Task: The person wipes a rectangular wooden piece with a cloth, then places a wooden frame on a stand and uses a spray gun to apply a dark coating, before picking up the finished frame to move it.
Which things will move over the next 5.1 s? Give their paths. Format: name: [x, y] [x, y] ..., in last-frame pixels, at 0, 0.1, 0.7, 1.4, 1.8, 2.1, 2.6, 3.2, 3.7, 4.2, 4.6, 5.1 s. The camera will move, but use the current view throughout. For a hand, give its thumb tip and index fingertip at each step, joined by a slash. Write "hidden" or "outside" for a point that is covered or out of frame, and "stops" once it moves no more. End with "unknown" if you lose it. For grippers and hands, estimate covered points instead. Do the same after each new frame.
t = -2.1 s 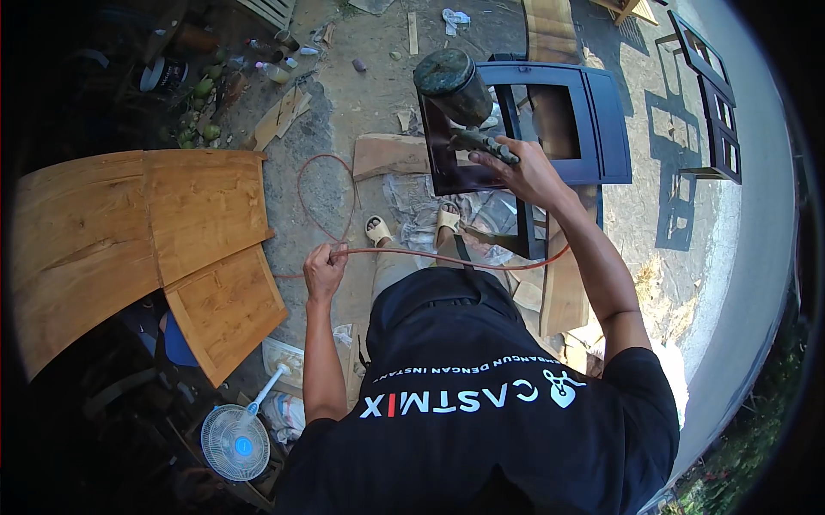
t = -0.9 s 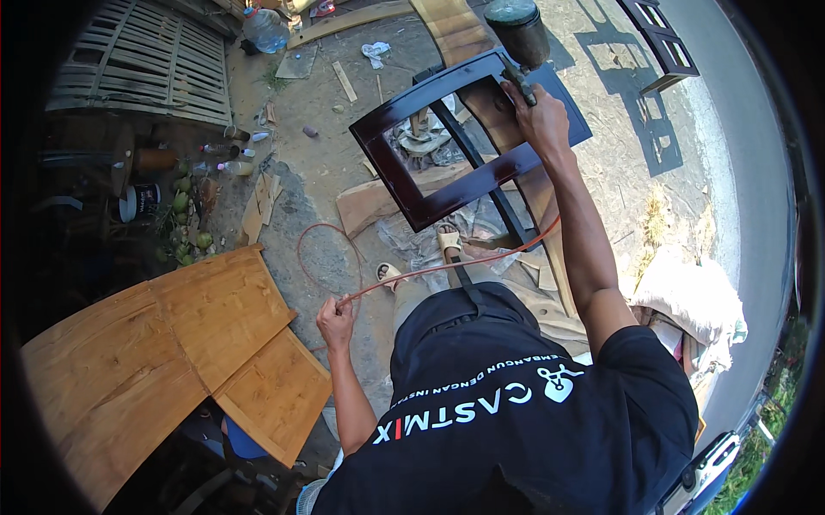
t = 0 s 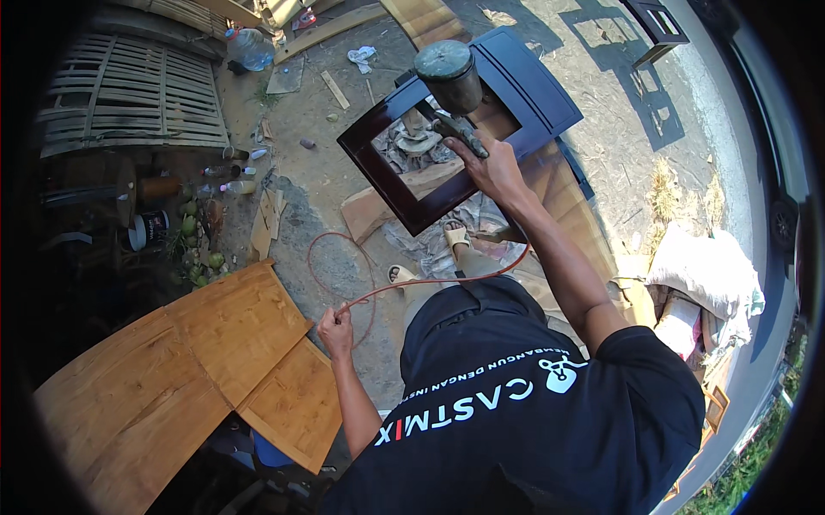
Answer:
spray gun with paint cup: [454, 100] [488, 88] [511, 82] [551, 101] [583, 93] [628, 149] [566, 26] [648, 164] [555, 233] [482, 259] [594, 199] [620, 184]
red air hose: [438, 279] [441, 276] [441, 266] [408, 257] [419, 248] [440, 274] [451, 228] [479, 275] [426, 305] [407, 318] [428, 298] [457, 285]
left hand: [345, 305]/[337, 322] [346, 301]/[337, 318] [343, 284]/[332, 299] [306, 246]/[292, 256] [308, 245]/[299, 253] [333, 245]/[321, 252] [346, 264]/[334, 276] [363, 258]/[349, 268] [322, 286]/[310, 293] [306, 308]/[297, 315] [332, 306]/[321, 313] [351, 296]/[342, 301]
right hand: [452, 145]/[462, 141] [478, 127]/[487, 130] [497, 120]/[515, 130] [514, 121]/[530, 138] [548, 110]/[554, 131] [595, 163]/[593, 185] [548, 39]/[548, 55] [628, 177]/[614, 202] [528, 266]/[525, 261] [466, 299]/[469, 298] [569, 220]/[561, 215] [600, 202]/[587, 204]

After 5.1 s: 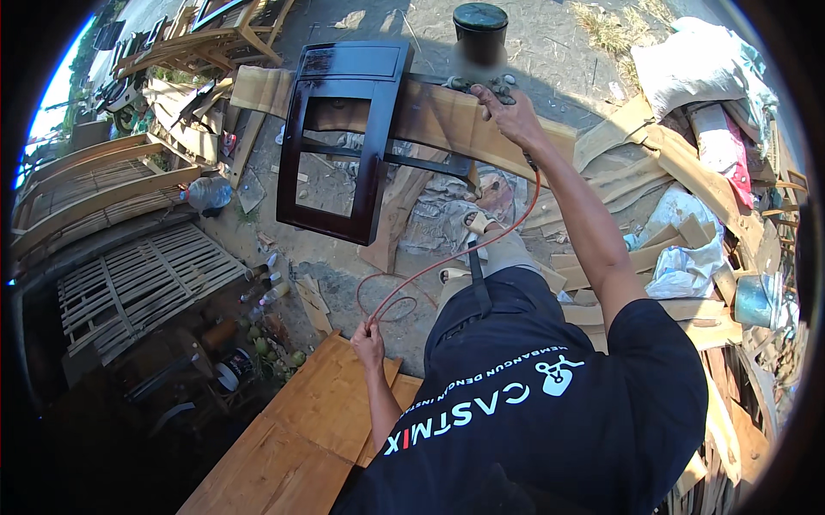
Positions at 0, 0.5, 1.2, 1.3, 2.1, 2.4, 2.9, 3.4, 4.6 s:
spray gun with paint cup: [482, 58] [485, 29] [410, 25] [384, 22] [288, 238] [233, 259] [185, 245] [162, 176] [189, 125]
red air hose: [458, 255] [460, 241] [475, 237] [470, 233] [442, 306] [421, 297] [270, 319] [224, 258] [206, 173]
left hand: [372, 321]/[370, 329] [379, 316]/[376, 326] [402, 317]/[399, 330] [404, 316]/[401, 329] [428, 356]/[425, 355] [413, 348]/[411, 347] [336, 326]/[337, 322] [335, 320]/[344, 321] [211, 240]/[216, 240]
right hand: [473, 90]/[481, 101] [473, 63]/[485, 81] [414, 65]/[437, 71] [389, 61]/[410, 63] [311, 270]/[329, 271] [251, 282]/[271, 283] [199, 269]/[213, 259] [170, 197]/[179, 192] [193, 137]/[199, 130]

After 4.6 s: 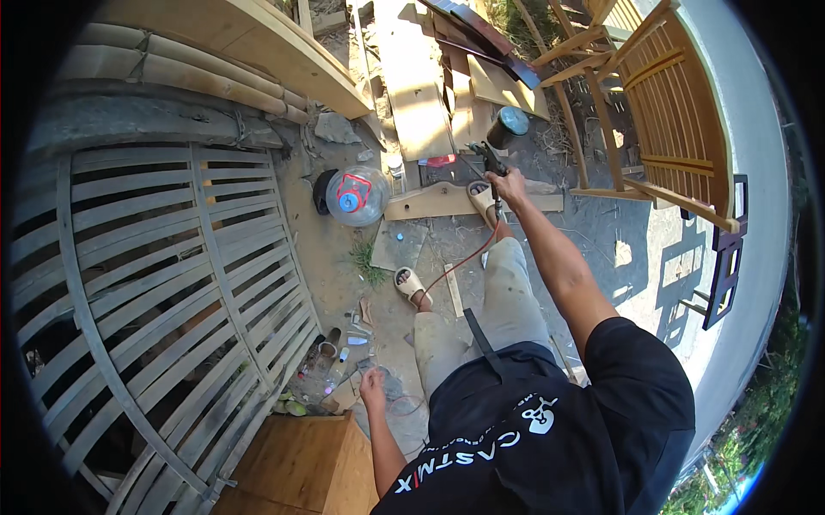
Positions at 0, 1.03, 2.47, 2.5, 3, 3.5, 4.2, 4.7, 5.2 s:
spray gun with paint cup: [500, 139] [475, 118] hidden hidden hidden hidden hidden hidden hidden
red air hose: [445, 273] [464, 243] [430, 401] stops
left hand: [373, 371]/[375, 367] [502, 377]/[506, 378] [449, 371]/[450, 369] [453, 371]/[453, 368] [457, 378]/[462, 371] [534, 387]/[528, 376] [616, 446]/[613, 432] [603, 454]/[590, 443] [607, 458]/[596, 443]
right hand: [484, 174]/[495, 172] [474, 141]/[481, 134] [420, 267]/[423, 251] [417, 267]/[419, 250] [336, 322]/[335, 313] [375, 389]/[374, 378] [473, 493]/[469, 476] [486, 492]/[492, 476] [493, 494]/[500, 479]

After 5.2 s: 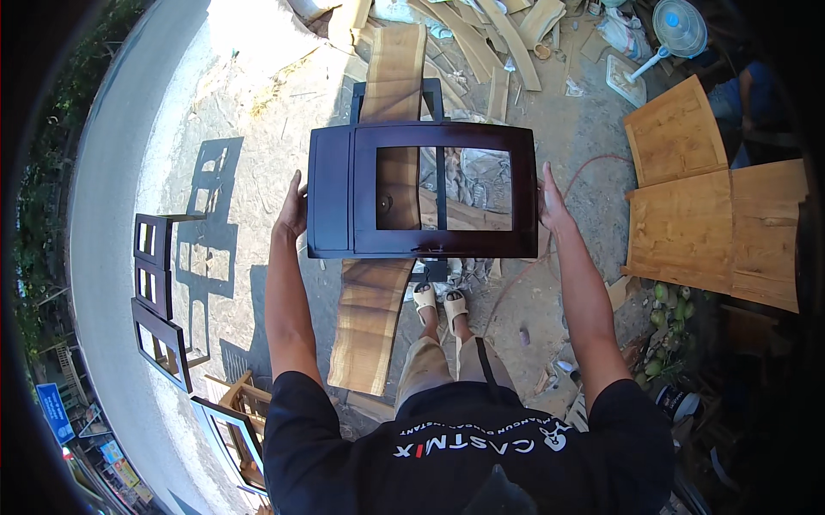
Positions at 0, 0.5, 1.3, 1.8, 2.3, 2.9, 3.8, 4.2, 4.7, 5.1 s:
dark stained wooden frame: [423, 191] [430, 141] [256, 88] [193, 276] [167, 297] [123, 238] [103, 154] [90, 182] [81, 225] [77, 284]
left hand: [298, 169]/[323, 181] [231, 139]/[282, 147] [65, 221]/[122, 193] [122, 333]/[157, 304] [130, 337]/[158, 319] [108, 291]/[126, 277] [97, 206]/[109, 196] [90, 224]/[98, 215] [80, 258]/[86, 252] [82, 307]/[87, 301]
right hand: [545, 163]/[518, 177] [615, 95]/[564, 113] unknown

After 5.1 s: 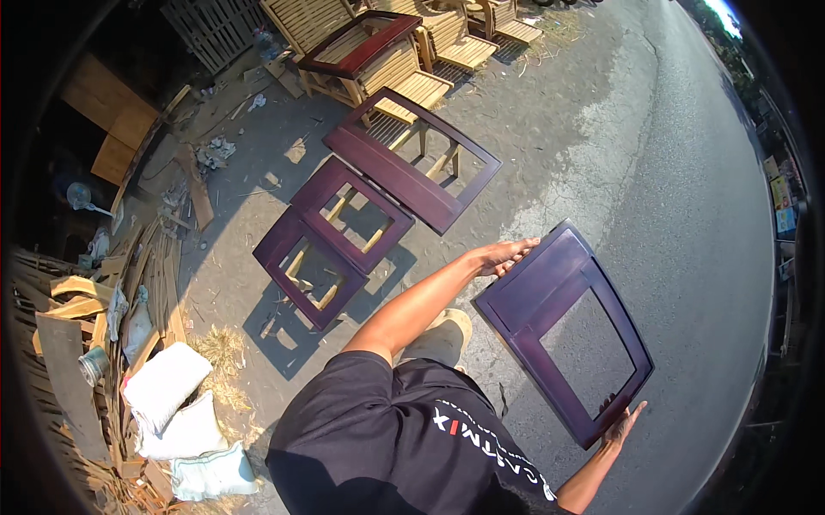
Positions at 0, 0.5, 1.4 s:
dark stained wooden frame: [570, 332] [604, 149] [532, 15]
left hand: [538, 240]/[538, 264] [547, 85]/[548, 109] outside/[488, 8]
right hand: [648, 403]/[619, 396] [683, 195]/[659, 200] [571, 10]/[564, 22]

